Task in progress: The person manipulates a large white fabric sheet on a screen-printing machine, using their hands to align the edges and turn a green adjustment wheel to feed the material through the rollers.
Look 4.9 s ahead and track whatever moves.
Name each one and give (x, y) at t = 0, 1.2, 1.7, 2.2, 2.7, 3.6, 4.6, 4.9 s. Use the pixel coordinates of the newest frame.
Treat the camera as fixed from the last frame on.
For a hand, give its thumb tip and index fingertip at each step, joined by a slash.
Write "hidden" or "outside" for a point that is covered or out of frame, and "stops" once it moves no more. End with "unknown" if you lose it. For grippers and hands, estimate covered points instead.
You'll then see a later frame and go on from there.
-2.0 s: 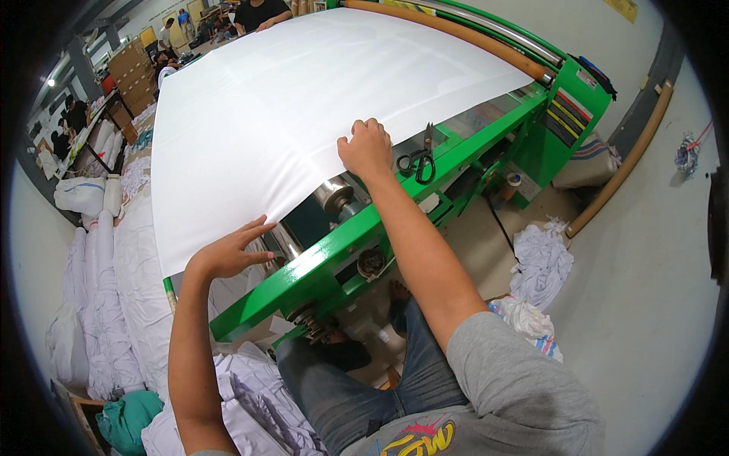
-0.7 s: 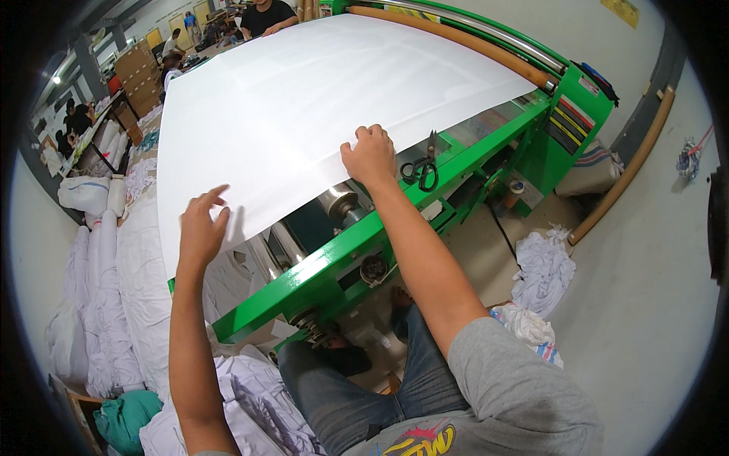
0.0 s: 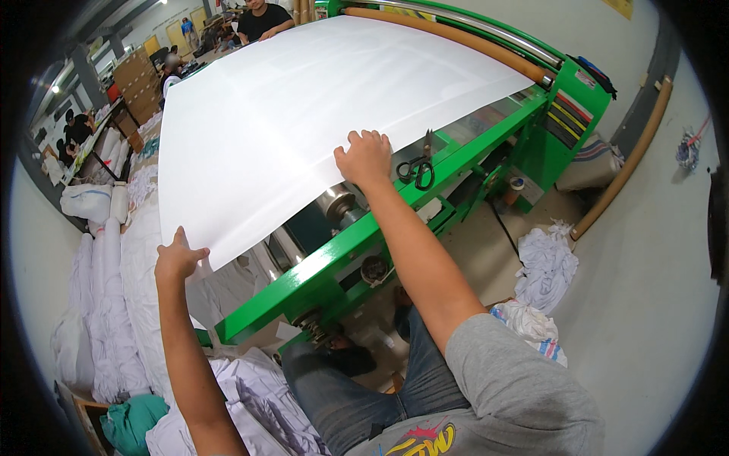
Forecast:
left hand: (206, 254)/(177, 231) (238, 259)/(209, 217) (259, 246)/(261, 205) (255, 223)/(258, 217) (255, 223)/(258, 217) (259, 220)/(260, 217) stops

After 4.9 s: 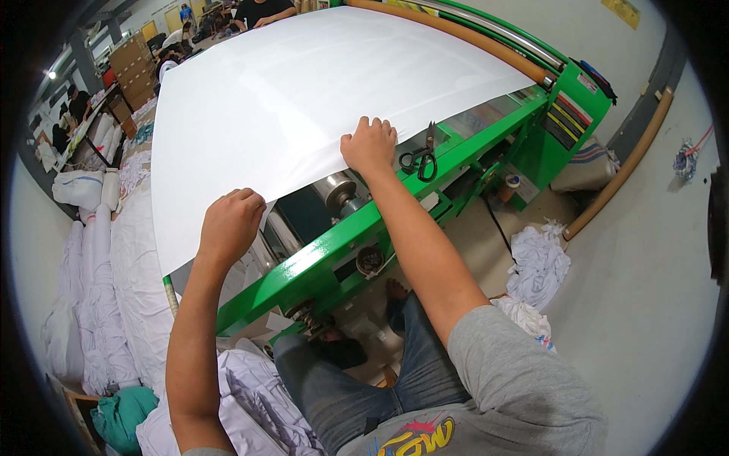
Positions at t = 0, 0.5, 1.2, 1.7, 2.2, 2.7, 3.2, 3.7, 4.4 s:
left hand: (260, 207)/(259, 207) (258, 209)/(256, 208) (260, 214)/(257, 209) (251, 219)/(249, 214) (252, 215)/(251, 212) (253, 215)/(252, 212) (252, 214)/(253, 208) (237, 191)/(236, 187) (239, 187)/(238, 185)
right hand: (351, 136)/(366, 128) (351, 136)/(365, 127) (351, 136)/(365, 126) (350, 136)/(364, 126) (334, 139)/(340, 125) (339, 134)/(347, 142) (340, 130)/(351, 141) (310, 162)/(322, 133) (355, 132)/(366, 102)

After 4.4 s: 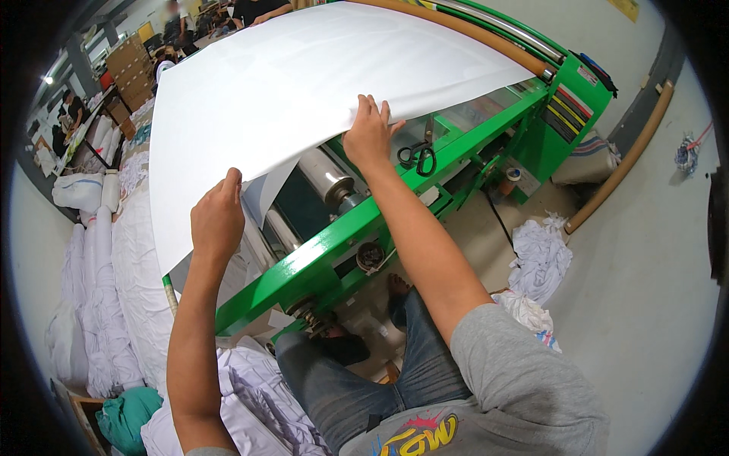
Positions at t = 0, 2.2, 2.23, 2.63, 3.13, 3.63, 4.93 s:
left hand: (235, 186)/(235, 185) (246, 198)/(249, 188) (246, 198)/(249, 188) (249, 203)/(251, 190) (252, 205)/(250, 203) (258, 212)/(256, 211) (242, 209)/(250, 196)
right hand: (352, 128)/(362, 97) (339, 128)/(347, 127) (338, 128)/(347, 127) (334, 120)/(349, 136) (345, 117)/(352, 126) (332, 129)/(341, 124) (326, 138)/(331, 132)

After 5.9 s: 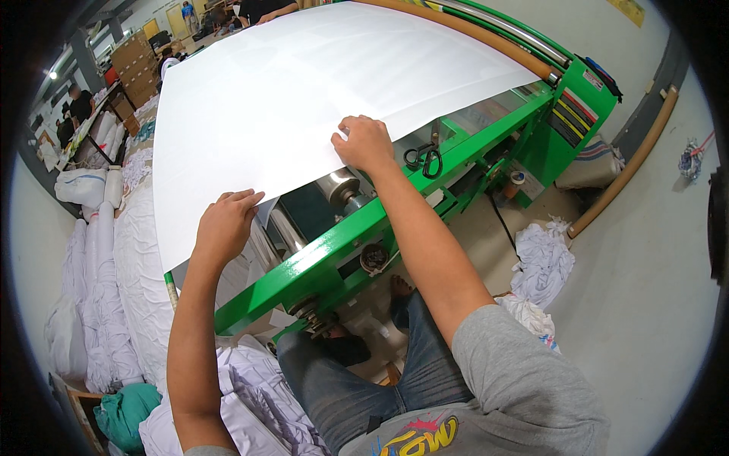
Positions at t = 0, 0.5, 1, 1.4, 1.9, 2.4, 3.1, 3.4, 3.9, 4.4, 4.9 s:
right hand: (336, 136)/(344, 133) (342, 130)/(356, 117) (342, 131)/(369, 120) (349, 131)/(369, 125) (345, 132)/(361, 121) (340, 132)/(357, 120) (341, 133)/(358, 118) (345, 132)/(362, 120) stops

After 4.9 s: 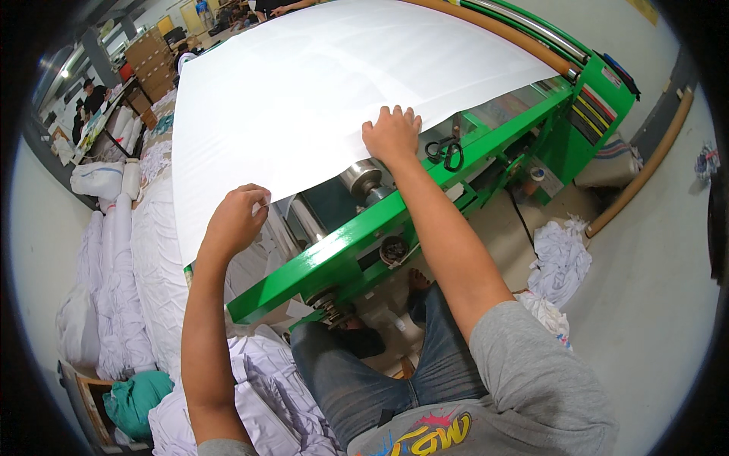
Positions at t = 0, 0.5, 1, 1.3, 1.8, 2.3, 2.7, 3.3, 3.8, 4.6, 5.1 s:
left hand: (264, 207)/(265, 203) (264, 206)/(264, 201) (264, 205)/(264, 199) (264, 205)/(265, 200) (265, 203)/(266, 199) (260, 190)/(258, 187) (262, 191)/(262, 189) (263, 195)/(264, 193) (266, 200)/(267, 197) (264, 194)/(248, 175) (225, 206)/(195, 191)

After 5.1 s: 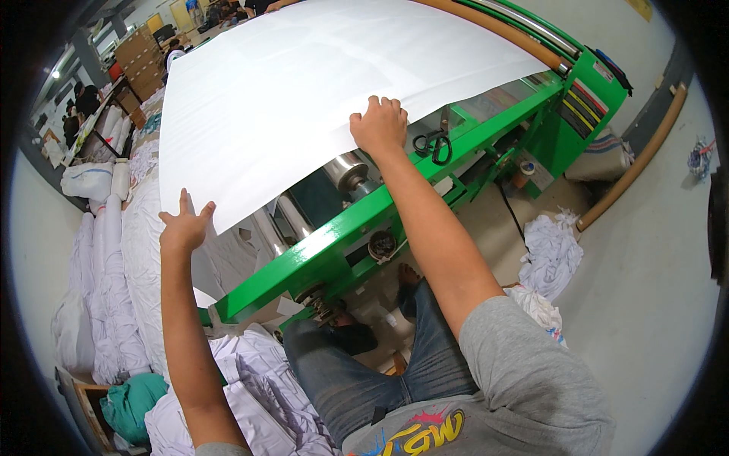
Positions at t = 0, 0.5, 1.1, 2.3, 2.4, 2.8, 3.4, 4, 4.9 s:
left hand: (211, 204)/(181, 190) (249, 236)/(225, 190) (255, 204)/(259, 192) (256, 201)/(253, 196) (256, 201)/(253, 197) (254, 202)/(253, 195) (255, 201)/(252, 196) (244, 234)/(238, 177) (212, 225)/(207, 229)

